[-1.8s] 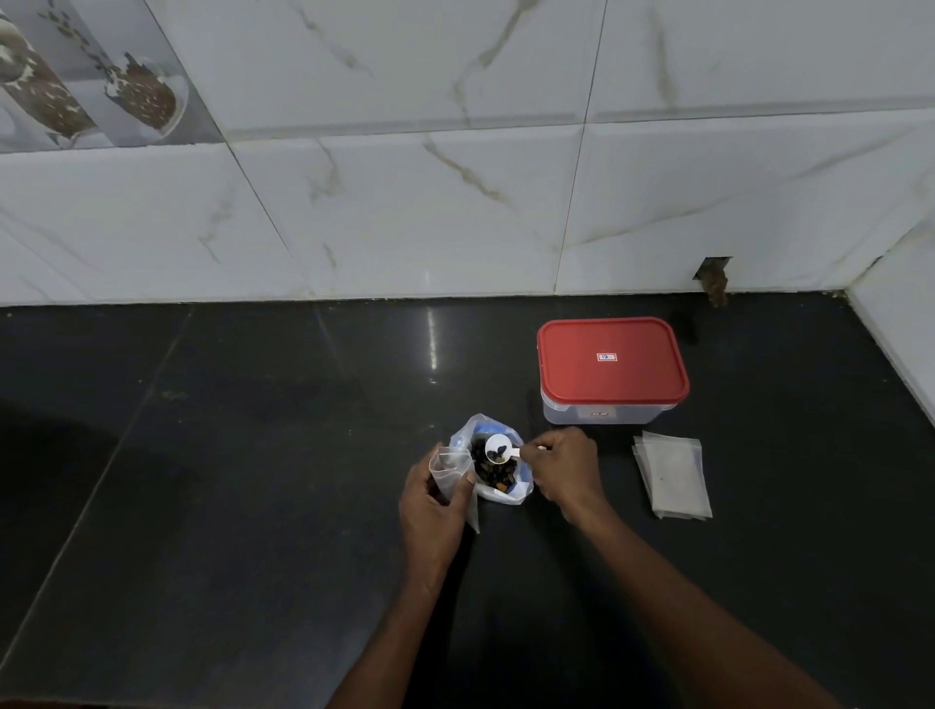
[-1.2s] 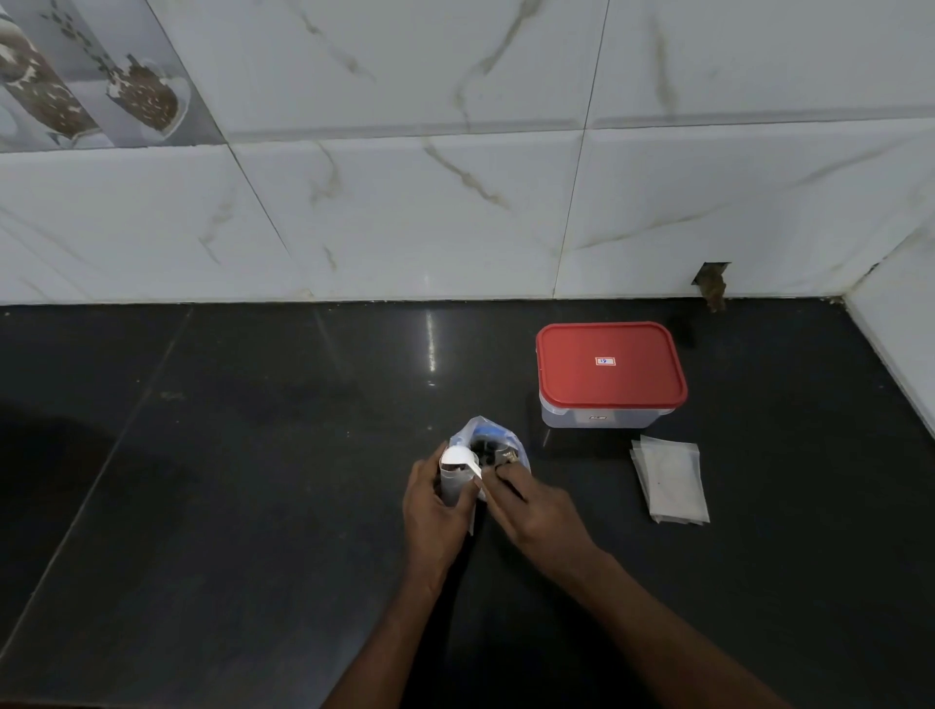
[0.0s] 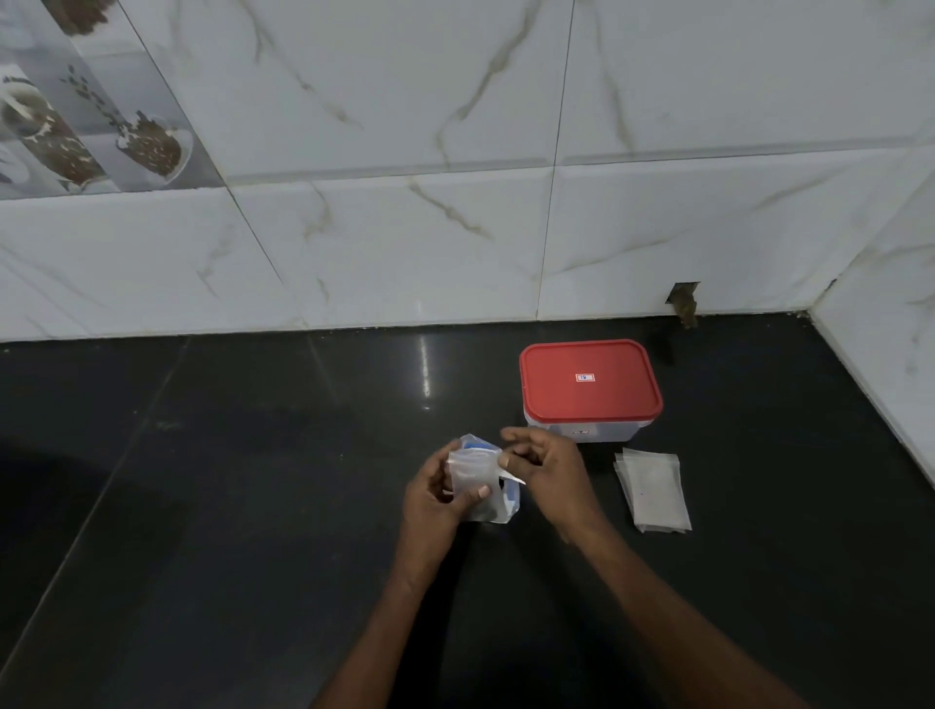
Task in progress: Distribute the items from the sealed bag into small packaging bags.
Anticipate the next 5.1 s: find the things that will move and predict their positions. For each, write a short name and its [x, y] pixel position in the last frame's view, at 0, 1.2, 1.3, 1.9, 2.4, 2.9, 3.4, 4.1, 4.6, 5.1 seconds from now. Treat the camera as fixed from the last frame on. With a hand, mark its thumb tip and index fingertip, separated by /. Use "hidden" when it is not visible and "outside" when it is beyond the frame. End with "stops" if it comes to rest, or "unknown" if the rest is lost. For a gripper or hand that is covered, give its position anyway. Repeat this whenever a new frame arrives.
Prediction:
small clear zip bag: [476, 481] [525, 512] [528, 513] [526, 515] [509, 519] [508, 516] [514, 512] [520, 519] [526, 516] [541, 510]
left hand: [486, 488]/[472, 453] [496, 477]/[503, 474] [496, 480]/[505, 478] [498, 483]/[502, 492] [483, 481]/[487, 489] [503, 477]/[499, 453] [506, 477]/[488, 446] [507, 485]/[496, 457] [504, 483]/[493, 449] [503, 493]/[502, 460]
right hand: [503, 457]/[502, 430] [509, 470]/[509, 467] [507, 473]/[508, 469] [501, 474]/[507, 475] [523, 475]/[519, 473] [516, 474]/[511, 476] [521, 472]/[515, 474] [516, 479]/[513, 483] [520, 480]/[515, 481] [524, 483]/[520, 482]

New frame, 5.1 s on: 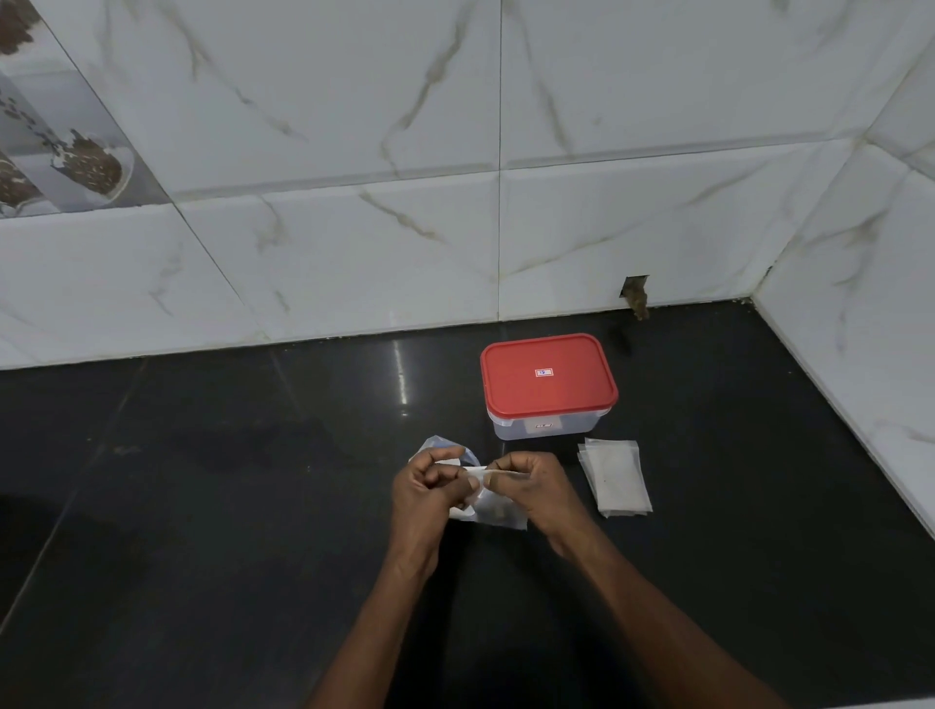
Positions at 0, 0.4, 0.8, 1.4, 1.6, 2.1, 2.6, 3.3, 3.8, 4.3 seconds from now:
small clear zip bag: [495, 500] [503, 498] [495, 467] [521, 451] [521, 455] [506, 457] stops
small clear zip bag: [618, 477] [618, 477] [618, 477] [618, 477] [618, 477] [610, 468] [536, 469] [509, 455] [456, 457] [437, 464]
left hand: [468, 490]/[465, 458] [474, 479]/[473, 453] [471, 460]/[467, 434] [510, 493]/[529, 478] [544, 542]/[547, 498] [555, 531]/[546, 484] [517, 449]/[514, 445] [489, 454]/[496, 437] [488, 466]/[451, 419] [461, 470]/[429, 422]
right hand: [487, 478]/[484, 478] [484, 475]/[486, 477] [512, 457]/[507, 456] [534, 464]/[537, 458] [557, 470]/[555, 453] [628, 464]/[643, 441] [543, 470]/[542, 458] [524, 435]/[513, 423] [477, 430]/[462, 432] [460, 437]/[453, 435]

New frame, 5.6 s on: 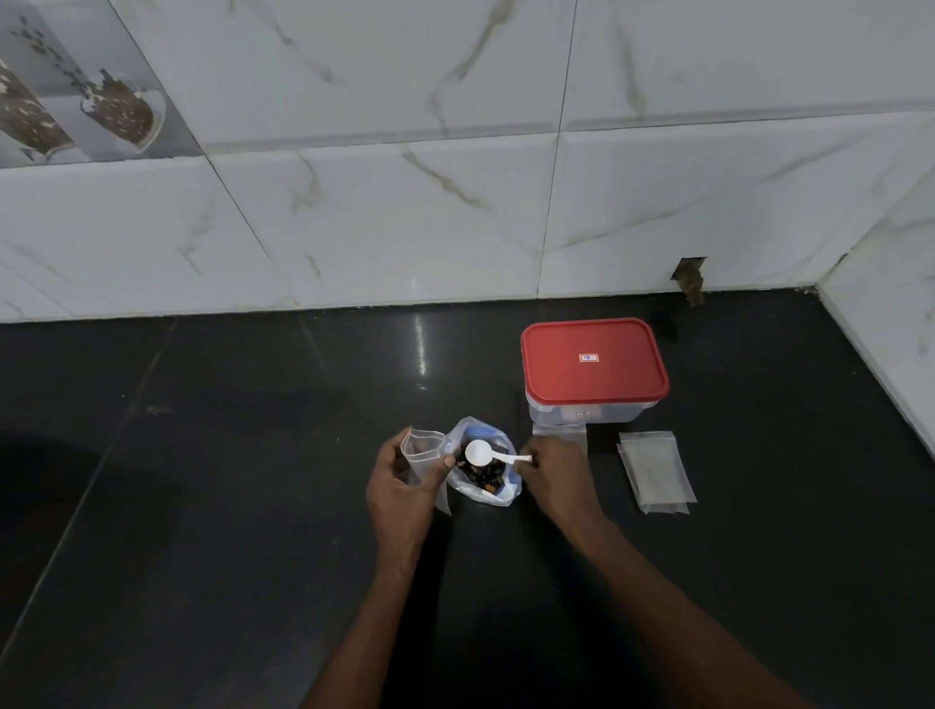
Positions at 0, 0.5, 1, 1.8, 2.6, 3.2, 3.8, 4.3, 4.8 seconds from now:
white plastic scoop: [485, 453] [484, 461] [500, 448] [487, 436] [490, 447] [493, 459] [489, 449] [465, 478] [486, 450]
small clear zip bag: [427, 460] [450, 487] [455, 481] [463, 478] [455, 499] [460, 500] [462, 501] [458, 500] [454, 503]
left hand: [452, 458]/[419, 433] [454, 471]/[444, 460] [473, 474]/[448, 455] [483, 476]/[454, 452] [464, 483]/[451, 469] [470, 487]/[459, 470] [479, 496]/[457, 470] stops
right hand: [519, 460]/[524, 467] [503, 469]/[503, 474] [527, 461]/[520, 471] [516, 465]/[512, 464] [506, 477]/[506, 468] [508, 473]/[507, 477] [521, 457]/[517, 469] [505, 508]/[501, 496] [503, 471]/[501, 463]

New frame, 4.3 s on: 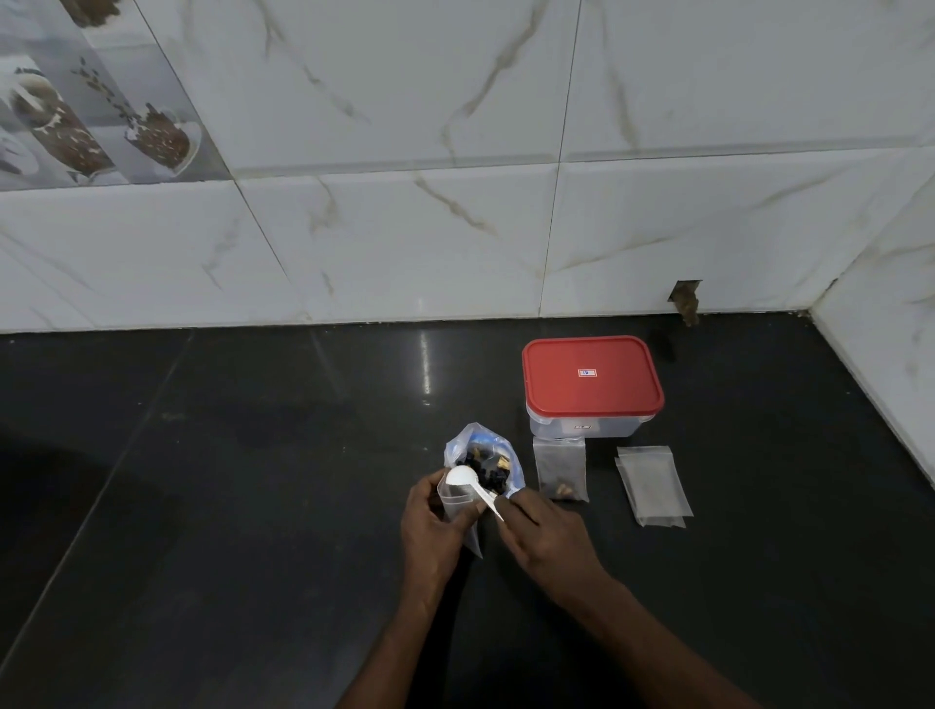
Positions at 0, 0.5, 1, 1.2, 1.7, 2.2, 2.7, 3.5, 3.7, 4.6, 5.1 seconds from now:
white plastic scoop: [466, 479] [487, 458] [487, 462] [485, 465] [495, 451] [466, 480] [488, 455] stops
small clear zip bag: [459, 506] [455, 508] [463, 507] [461, 506] [461, 504] [462, 505] [461, 502] [483, 494] [498, 490] [521, 494] [529, 493]
left hand: [478, 507]/[452, 476] [476, 502]/[455, 479] [480, 503]/[465, 477] [477, 502]/[464, 476] [483, 501]/[460, 476] [479, 507]/[458, 476] [484, 501]/[459, 475] [499, 506]/[473, 459] [494, 505]/[492, 495] [496, 476]/[504, 479] [509, 471]/[512, 476]
right hand: [504, 514]/[500, 503] [504, 480]/[502, 473] [513, 474]/[508, 484] [508, 479]/[505, 490] [523, 464]/[518, 473] [498, 516]/[494, 514] [521, 469]/[518, 477] [514, 472]/[510, 433] [531, 456]/[530, 423] [526, 468]/[523, 464] [527, 465]/[523, 463]

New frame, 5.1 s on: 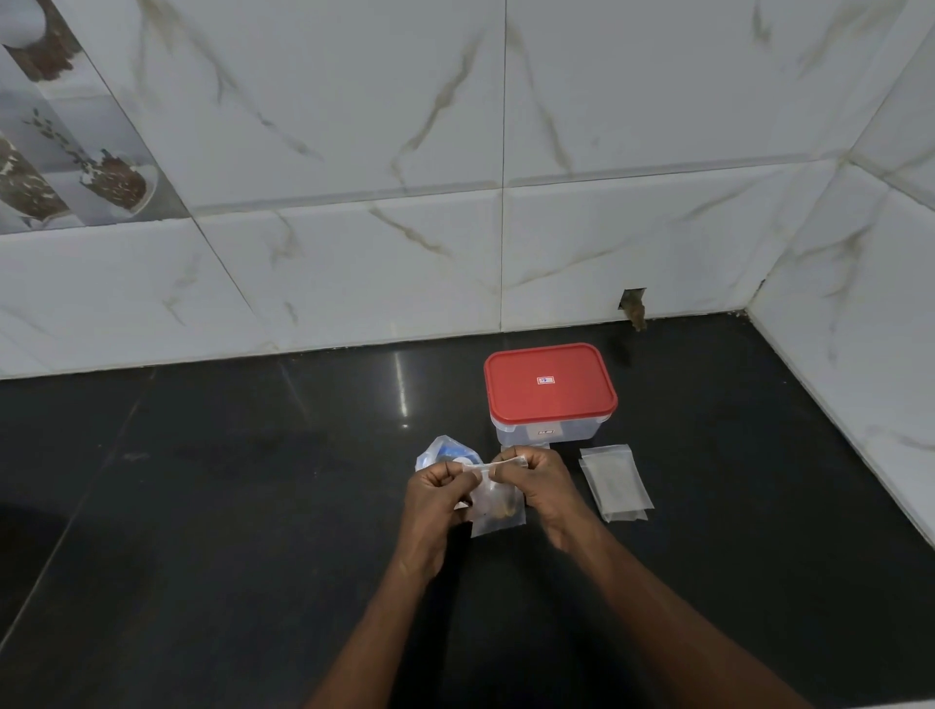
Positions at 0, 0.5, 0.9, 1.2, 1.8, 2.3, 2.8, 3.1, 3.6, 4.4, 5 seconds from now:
small clear zip bag: [495, 498] [500, 493] [498, 485] [496, 494] [496, 507] [505, 521] [511, 512] [517, 508] [537, 492] [549, 482] [542, 461]
left hand: [476, 479]/[479, 484] [483, 483]/[491, 490] [471, 476]/[478, 481] [490, 477]/[488, 475] [482, 485]/[483, 477] [495, 493]/[480, 468] [486, 492]/[470, 470] [486, 490]/[473, 470] [502, 489]/[505, 486] [520, 505]/[519, 498] [522, 532]/[532, 492]
right hand: [492, 472]/[488, 470] [486, 472]/[492, 468] [501, 468]/[496, 463] [499, 473]/[497, 477] [503, 479]/[501, 486] [503, 487]/[500, 493] [499, 486]/[497, 487] [509, 486]/[501, 483] [527, 472]/[520, 467] [545, 474]/[542, 463] [539, 476]/[546, 475]

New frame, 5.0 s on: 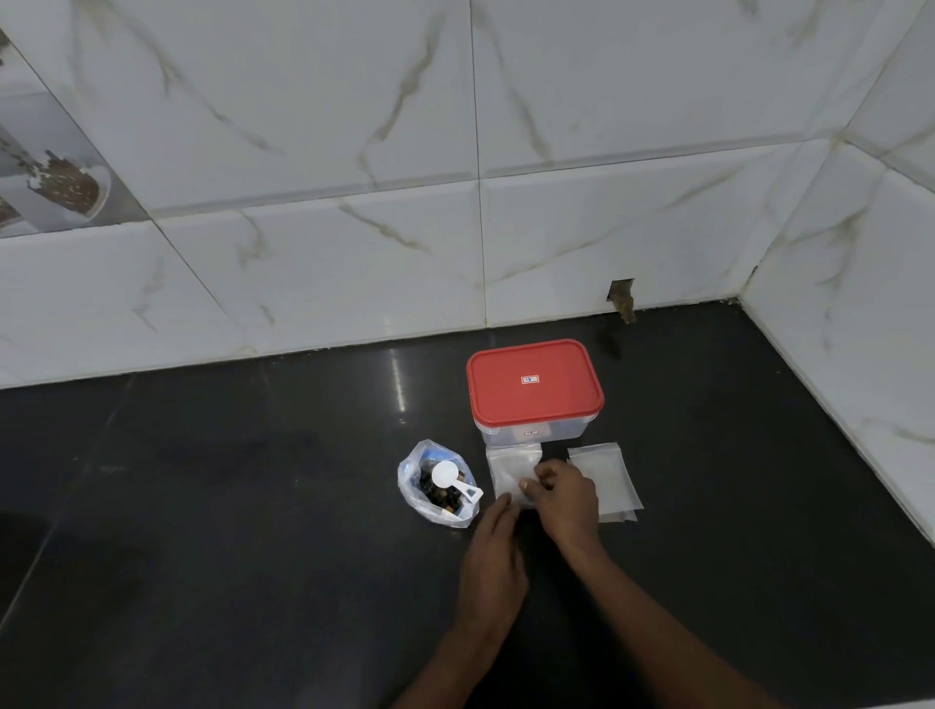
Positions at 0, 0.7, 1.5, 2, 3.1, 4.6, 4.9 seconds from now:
white plastic scoop: [450, 477] [450, 477] hidden hidden [441, 468] [440, 459] [415, 487]
small clear zip bag: [514, 478] [494, 495] stops
small clear zip bag: [609, 478] [595, 479] [516, 477] [486, 468] [376, 493] [413, 507] [415, 507]
left hand: [507, 539]/[517, 497] [549, 521]/[531, 481] [485, 468]/[487, 455] [465, 458]/[476, 446] [405, 487]/[375, 469] [442, 510]/[412, 484] [441, 503]/[412, 478]
right hand: [525, 479]/[532, 477] [615, 468]/[625, 461] [529, 473]/[522, 456] [504, 440]/[489, 434] [473, 483]/[473, 480] [477, 467]/[469, 476] [454, 519]/[447, 511]

